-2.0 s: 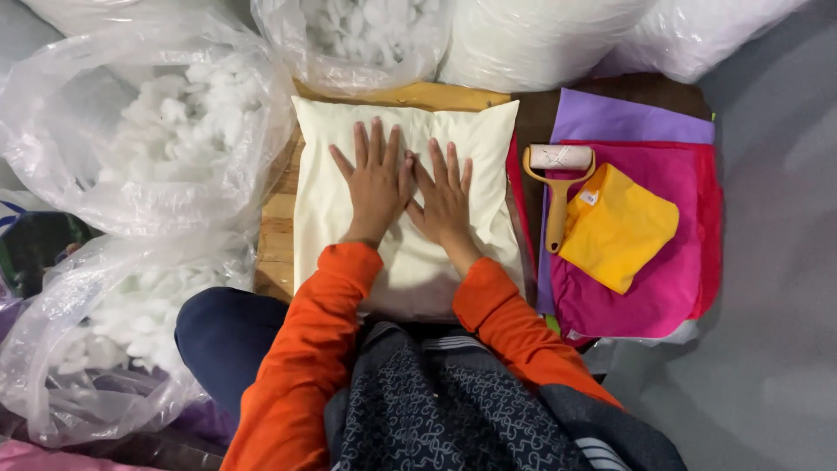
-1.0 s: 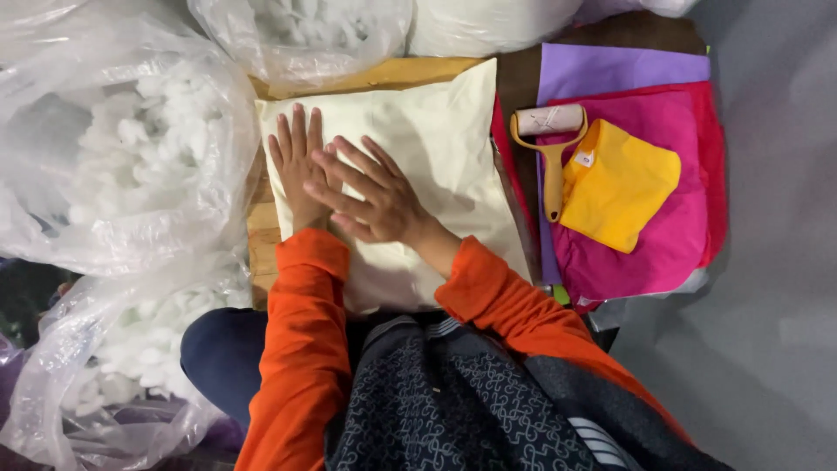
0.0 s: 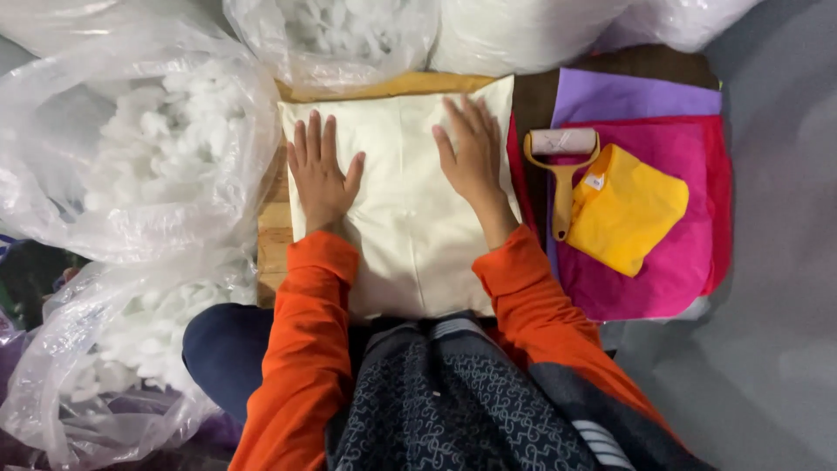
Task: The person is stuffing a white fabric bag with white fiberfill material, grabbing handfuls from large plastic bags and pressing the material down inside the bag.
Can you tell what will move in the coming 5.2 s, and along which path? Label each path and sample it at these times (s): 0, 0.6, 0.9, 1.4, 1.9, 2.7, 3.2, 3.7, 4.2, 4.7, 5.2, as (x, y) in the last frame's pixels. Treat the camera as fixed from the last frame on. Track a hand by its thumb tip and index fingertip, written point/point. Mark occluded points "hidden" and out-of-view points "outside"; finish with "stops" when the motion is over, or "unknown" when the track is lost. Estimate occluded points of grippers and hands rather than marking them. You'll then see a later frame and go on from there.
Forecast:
cream fabric pillow bag: (399, 196) (406, 196) (405, 199) (412, 215) (470, 199) (429, 213) (412, 199) stops
left hand: (365, 154)/(331, 119) (359, 155)/(331, 120) (343, 174)/(303, 153) (412, 257)/(373, 227) (387, 222)/(453, 194) (424, 187)/(414, 146) (388, 182)/(360, 145) (384, 179)/(356, 144) (380, 179)/(353, 144) (365, 177)/(356, 143) (366, 173)/(347, 139)
right hand: (433, 130)/(443, 101) (472, 132)/(482, 102) (480, 243)/(529, 205) (463, 251)/(515, 213) (454, 286)/(464, 222) (432, 187)/(434, 154) (388, 184)/(385, 152) (435, 140)/(447, 111) (465, 119)/(482, 87) (350, 166)/(352, 128) (416, 124)/(431, 99)

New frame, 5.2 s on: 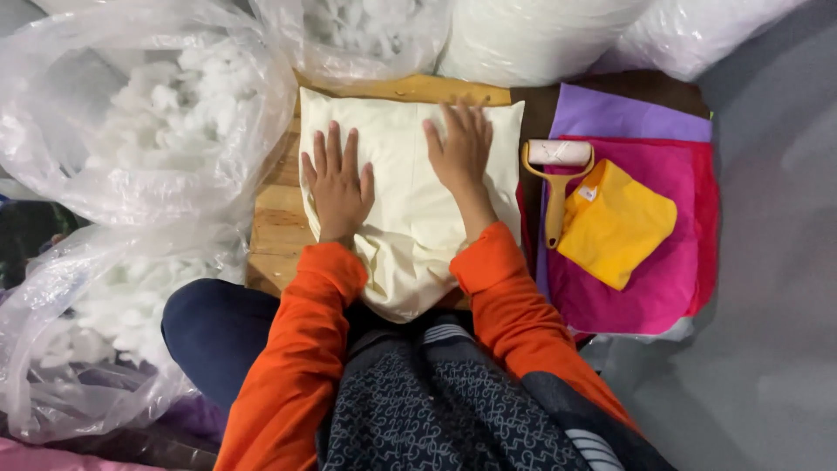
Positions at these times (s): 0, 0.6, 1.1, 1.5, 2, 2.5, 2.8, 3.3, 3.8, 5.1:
cream fabric pillow bag: (411, 196) (410, 199) (411, 197) (406, 202) (402, 208) (407, 209) (416, 229) (432, 262) (430, 296) (422, 257)
left hand: (370, 165)/(355, 131) (476, 185)/(486, 144) (405, 154)/(386, 116) (389, 156)/(359, 118) (308, 236)/(279, 208) (371, 319)/(371, 310) (337, 319)/(341, 297) (332, 355)/(338, 350) (284, 290)/(335, 275) (301, 231)/(282, 219)
right hand: (423, 124)/(439, 102) (450, 154)/(461, 123) (443, 153)/(460, 123) (436, 156)/(451, 124) (452, 177)/(464, 141) (419, 315)/(413, 309) (454, 305)/(448, 302) (571, 288)/(567, 275) (555, 264)/(548, 246) (553, 267)/(545, 271)

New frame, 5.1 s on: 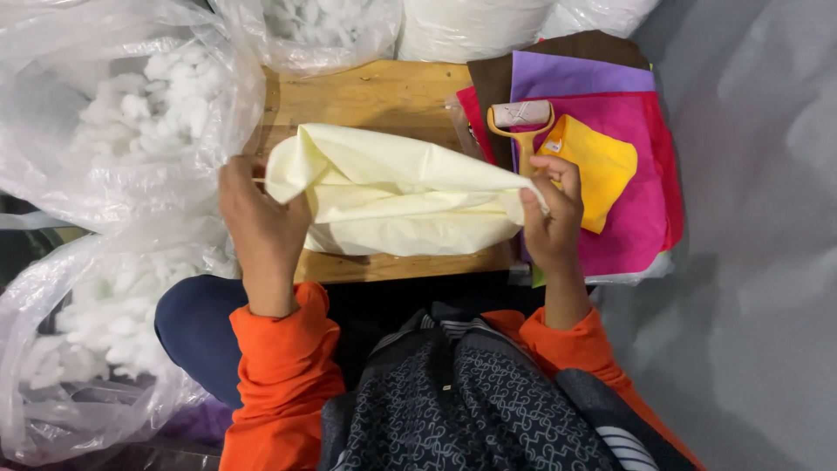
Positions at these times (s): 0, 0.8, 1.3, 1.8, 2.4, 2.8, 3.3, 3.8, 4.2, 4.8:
cream fabric pillow bag: (403, 194) (418, 196) (382, 186) (401, 189) (383, 189) (397, 190) (400, 202) (403, 203) (400, 212) (397, 191)
left hand: (283, 185)/(263, 170) (287, 184)/(303, 159) (239, 175)/(211, 135) (279, 187)/(286, 160) (277, 196)/(272, 158) (399, 216)/(411, 192) (406, 253)/(399, 191) (398, 257)/(415, 215) (385, 204)/(396, 170) (372, 240)/(388, 175)
right hand: (527, 184)/(521, 195) (577, 165)/(557, 156) (490, 227)/(502, 178) (504, 137)/(505, 123) (424, 190)/(417, 197) (402, 243)/(399, 245) (422, 209)/(421, 200) (433, 230)/(411, 215) (411, 272)/(391, 245) (424, 209)/(411, 176)

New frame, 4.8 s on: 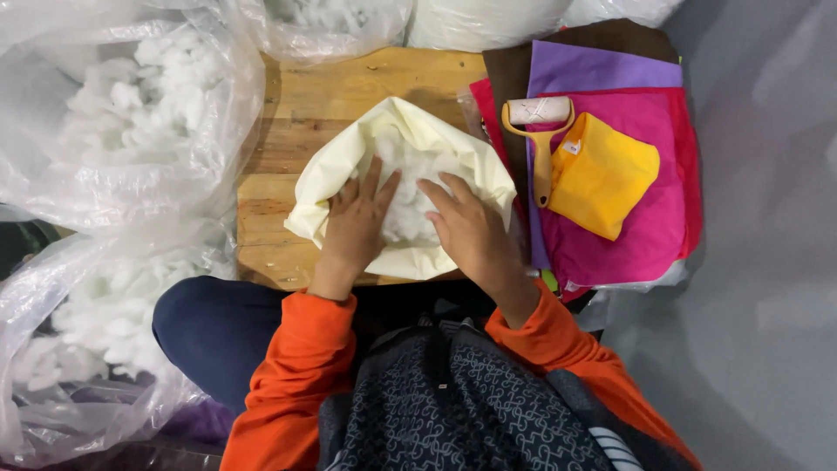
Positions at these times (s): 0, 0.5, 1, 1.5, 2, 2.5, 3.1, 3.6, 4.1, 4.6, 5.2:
cream fabric pillow bag: (403, 188) (408, 197) (418, 206) (397, 189) (387, 176) (377, 169) (380, 154) (380, 154) (380, 154) (380, 154) (369, 142)
handful of white fiberfill: hidden hidden hidden hidden hidden hidden hidden outside outside (352, 120) (373, 155)
left hand: (376, 242)/(395, 175) (417, 223)/(422, 208) (390, 228)/(401, 222) (370, 201)/(384, 175) (384, 203)/(388, 171) (368, 206)/(366, 158) (306, 119)/(293, 99) (318, 3)/outside (364, 6)/outside (356, 118)/(349, 77) (345, 175)/(358, 134)
right hand: (432, 214)/(419, 180) (429, 225)/(432, 220) (438, 226)/(433, 159) (433, 207)/(420, 159) (409, 196)/(392, 172) (391, 192)/(374, 161) (360, 1)/outside (381, 23)/(348, 5) outside (362, 133)/(351, 104) (396, 182)/(379, 138)

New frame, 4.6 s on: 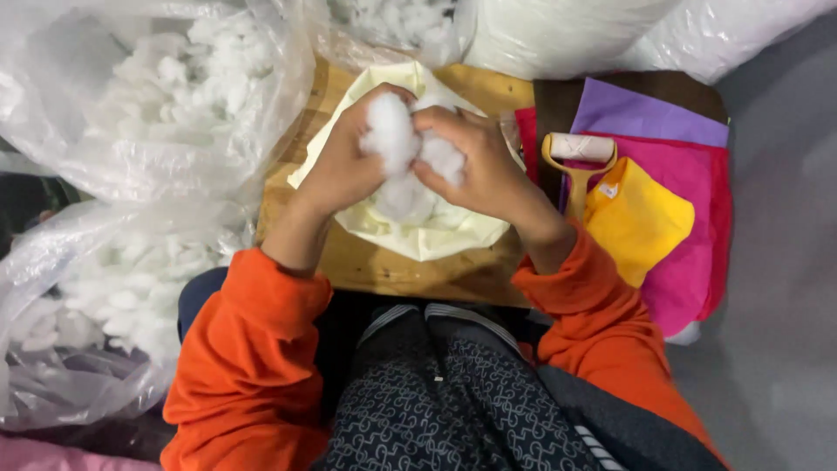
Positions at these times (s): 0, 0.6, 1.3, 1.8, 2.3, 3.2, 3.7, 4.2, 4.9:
cream fabric pillow bag: (412, 177) (408, 162) (416, 175) (413, 179) (435, 161) (433, 176) (433, 176) (412, 168) (414, 207)
handful of white fiberfill: (408, 150) (410, 176) (416, 172) hidden hidden hidden hidden hidden hidden
left hand: (413, 149)/(414, 107) (379, 191)/(399, 153) (386, 200)/(389, 163) (360, 174)/(372, 150) (451, 228)/(461, 153) (400, 207)/(408, 163) (417, 208)/(416, 169) (389, 192)/(393, 174) (384, 236)/(393, 223)
right hand: (414, 164)/(411, 135) (428, 206)/(420, 160) (451, 190)/(445, 169) (449, 195)/(437, 174) (453, 204)/(436, 192) (474, 193)/(466, 176) (453, 205)/(464, 176) (424, 207)/(427, 173) (443, 269)/(439, 236)

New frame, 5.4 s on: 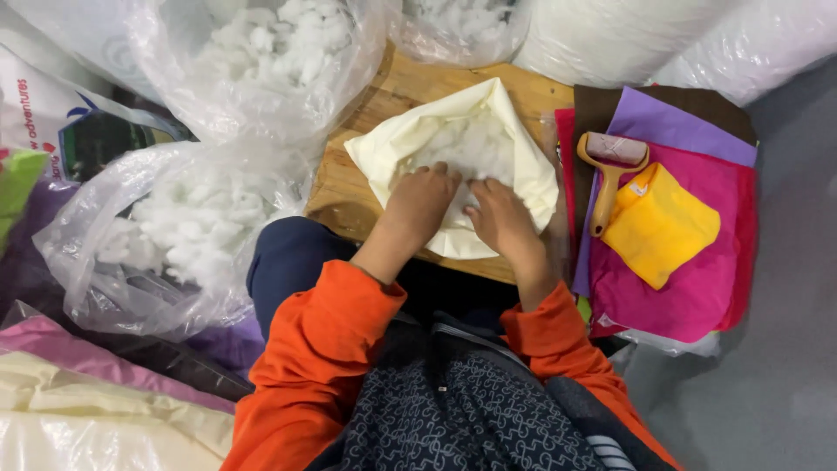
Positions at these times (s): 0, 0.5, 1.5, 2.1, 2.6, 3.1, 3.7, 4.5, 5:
handful of white fiberfill: hidden hidden (212, 218) (116, 161) (479, 107) (487, 132) (486, 137) (472, 140) (472, 136)
left hand: (435, 195)/(449, 186) (385, 195)/(386, 143) (236, 242)/(203, 212) (153, 186)/(98, 169) (484, 138)/(471, 113) (489, 186)/(471, 68) (453, 163)/(473, 101) (483, 164)/(492, 118) (463, 154)/(477, 113)
right hand: (467, 213)/(470, 192) (438, 173)/(441, 153) (229, 247)/(197, 220) (147, 207)/(122, 170) (489, 154)/(493, 101) (497, 177)/(494, 138) (492, 147)/(529, 114) (477, 165)/(491, 142) (477, 163)/(481, 147)

